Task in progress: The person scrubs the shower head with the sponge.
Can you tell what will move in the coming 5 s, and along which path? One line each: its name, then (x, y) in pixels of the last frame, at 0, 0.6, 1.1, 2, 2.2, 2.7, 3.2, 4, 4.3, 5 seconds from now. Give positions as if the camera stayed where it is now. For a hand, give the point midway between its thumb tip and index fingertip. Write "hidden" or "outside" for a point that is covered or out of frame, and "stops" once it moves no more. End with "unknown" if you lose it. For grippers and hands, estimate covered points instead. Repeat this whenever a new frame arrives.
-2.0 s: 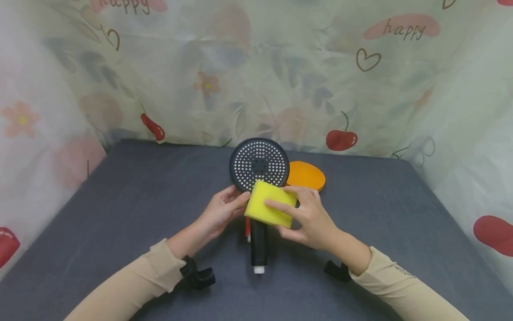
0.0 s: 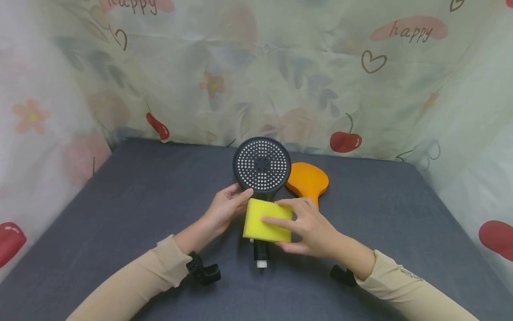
yellow sponge: (268, 220) (271, 219) (270, 234) (273, 224) (274, 221) (275, 220) (275, 236) (280, 223) (283, 214) (281, 210)
right hand: (270, 231) (273, 228) (272, 242) (275, 233) (276, 231) (277, 229) (277, 241) (282, 232) (284, 224) (283, 222)

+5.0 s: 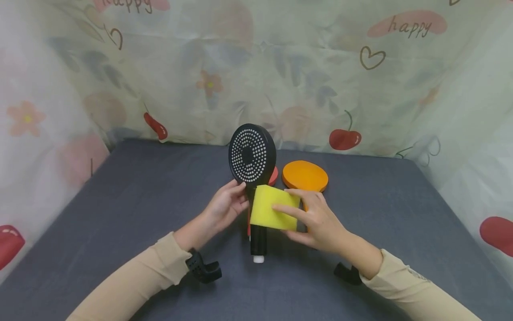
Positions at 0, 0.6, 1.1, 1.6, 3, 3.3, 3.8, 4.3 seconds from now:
yellow sponge: (275, 208) (271, 234) (269, 236) (269, 235) (273, 226) (270, 230) (273, 220) (274, 206)
left hand: (248, 180) (246, 176) (256, 182) (259, 185) (253, 181) stops
right hand: (277, 220) (276, 243) (274, 245) (274, 244) (275, 235) (274, 239) (276, 229) (275, 216)

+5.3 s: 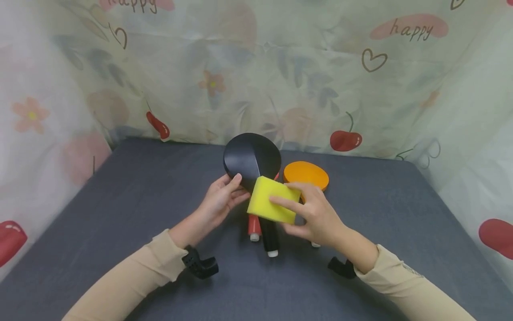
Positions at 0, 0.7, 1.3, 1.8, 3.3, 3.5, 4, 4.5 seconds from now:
black shower head: (255, 172) (254, 177) (255, 171) (251, 174) (243, 167) (237, 163) (235, 159) (230, 159)
yellow sponge: (273, 201) (271, 222) (273, 201) (270, 224) (275, 202) (278, 208) stops
left hand: (243, 174) (238, 171) (241, 172) (234, 168) (227, 162) (221, 159) (218, 156) (212, 156)
right hand: (276, 213) (275, 231) (277, 211) (275, 232) (275, 202) (278, 203) (280, 200) (278, 210)

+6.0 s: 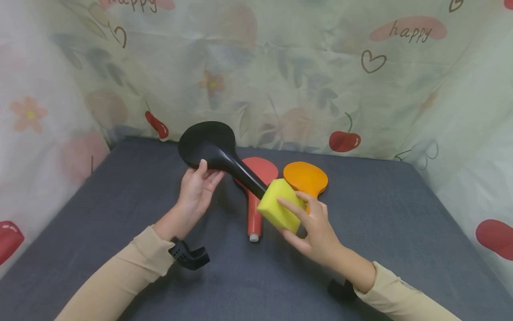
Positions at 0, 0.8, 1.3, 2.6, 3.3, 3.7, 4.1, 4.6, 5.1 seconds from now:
black shower head: (225, 159) (222, 153) (222, 153) (229, 170) (211, 180) (208, 183) (207, 184) stops
yellow sponge: (281, 206) (280, 207) (281, 203) (298, 181) (318, 176) (324, 176) (326, 175) (329, 175) (330, 175)
left hand: (208, 158) (205, 153) (205, 153) (212, 160) (201, 169) (197, 170) (195, 170) stops
right hand: (279, 215) (283, 199) (285, 196) (300, 178) (317, 173) (322, 173) (324, 174) (326, 174) (328, 175)

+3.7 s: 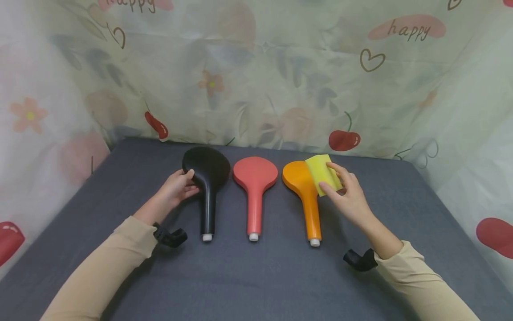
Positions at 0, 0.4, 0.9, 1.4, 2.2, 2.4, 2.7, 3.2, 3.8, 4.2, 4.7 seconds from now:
yellow sponge: (323, 175) (325, 175) (328, 174) (330, 174) (326, 172) (326, 172) (324, 172) (322, 174) (322, 173) (319, 170) (310, 166)
coral red shower head: (256, 188) (256, 188) (256, 188) (256, 188) (256, 188) (256, 188) (256, 188) (256, 189) (258, 187) (259, 180) (263, 178)
left hand: (197, 170) (195, 170) (190, 170) (192, 170) (236, 179) (246, 188) (250, 192) (255, 196) (255, 195) (256, 193) (260, 199)

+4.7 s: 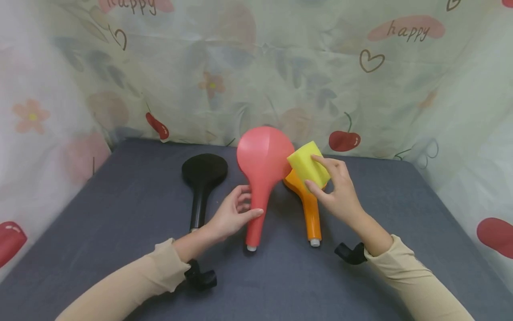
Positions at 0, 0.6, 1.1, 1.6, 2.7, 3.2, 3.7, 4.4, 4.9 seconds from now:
yellow sponge: (309, 166) (283, 179) (290, 172) (281, 182) (308, 153) (291, 162) (305, 148) (300, 143) (297, 143)
coral red shower head: (262, 177) (264, 176) (267, 185) (262, 178) (269, 187) (269, 188) (272, 189) (275, 193) (277, 195)
left hand: (260, 199) (265, 205) (265, 206) (265, 206) (264, 209) (265, 209) (267, 210) (269, 213) (270, 214)
right hand: (308, 170) (281, 189) (287, 181) (280, 190) (302, 164) (291, 172) (304, 160) (299, 156) (295, 158)

